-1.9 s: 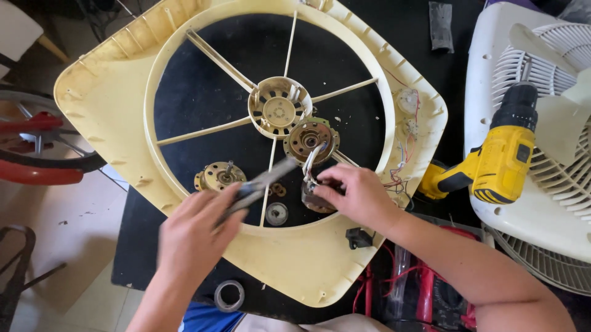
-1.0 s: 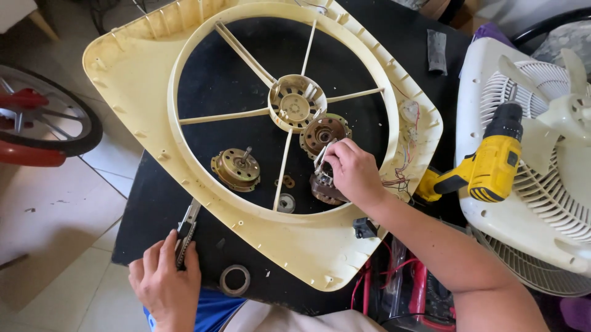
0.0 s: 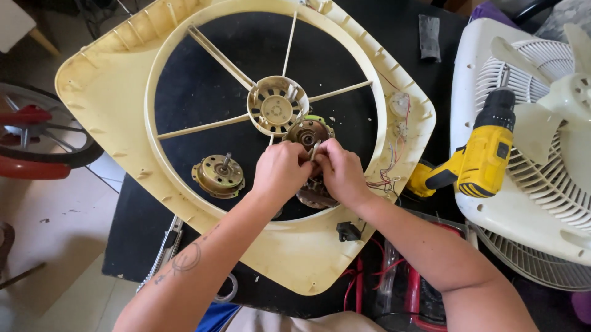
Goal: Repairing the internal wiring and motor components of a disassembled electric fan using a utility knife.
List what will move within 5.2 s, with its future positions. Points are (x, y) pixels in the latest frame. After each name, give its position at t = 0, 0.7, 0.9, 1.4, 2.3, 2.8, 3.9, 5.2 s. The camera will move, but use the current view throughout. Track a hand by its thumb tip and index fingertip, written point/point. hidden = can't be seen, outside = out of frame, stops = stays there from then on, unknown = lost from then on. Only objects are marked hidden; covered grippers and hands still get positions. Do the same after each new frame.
left hand: (309, 165)/(304, 163) (304, 163)/(305, 162) (301, 162)/(303, 160) (297, 161)/(299, 160) (296, 159)/(298, 159) (294, 160)/(297, 159) (294, 168)/(297, 165) (298, 159)/(298, 155)
right hand: (315, 156)/(317, 156) (320, 150)/(319, 155) (315, 153)/(310, 160) (302, 169)/(306, 163) (305, 164)/(302, 161) stops

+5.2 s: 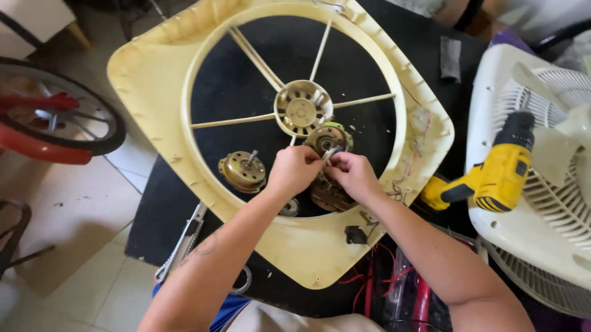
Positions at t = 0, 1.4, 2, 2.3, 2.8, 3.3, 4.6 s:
right hand: (323, 170)/(323, 164) (327, 161)/(325, 163) (332, 161)/(329, 167) (329, 160)/(328, 164) (329, 164)/(327, 165) stops

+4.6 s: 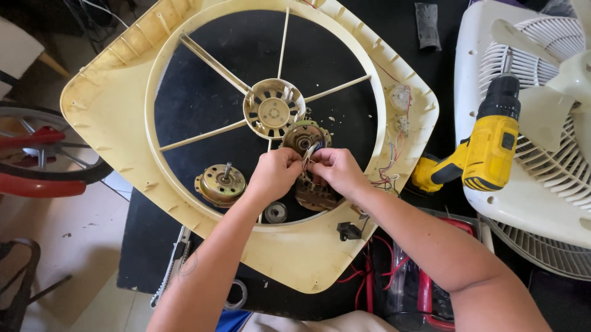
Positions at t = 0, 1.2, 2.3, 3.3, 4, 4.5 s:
right hand: (308, 167)/(305, 167) (301, 172)/(306, 164) (297, 185)/(305, 167) (316, 209)/(314, 180) (309, 167)/(311, 161) (308, 165)/(309, 163)

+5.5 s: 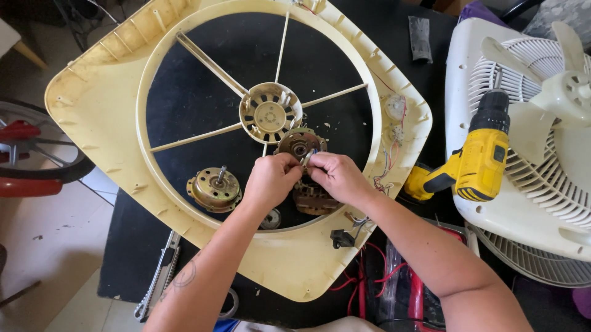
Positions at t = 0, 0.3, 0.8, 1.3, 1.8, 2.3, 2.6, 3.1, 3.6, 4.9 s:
right hand: (308, 169)/(306, 174) (317, 170)/(309, 173) (304, 169)/(301, 173) (304, 169)/(301, 172) (302, 171)/(301, 168) (302, 171)/(300, 167) (303, 172)/(302, 167) (301, 170)/(299, 166) (300, 180)/(305, 169) (304, 168)/(304, 169)

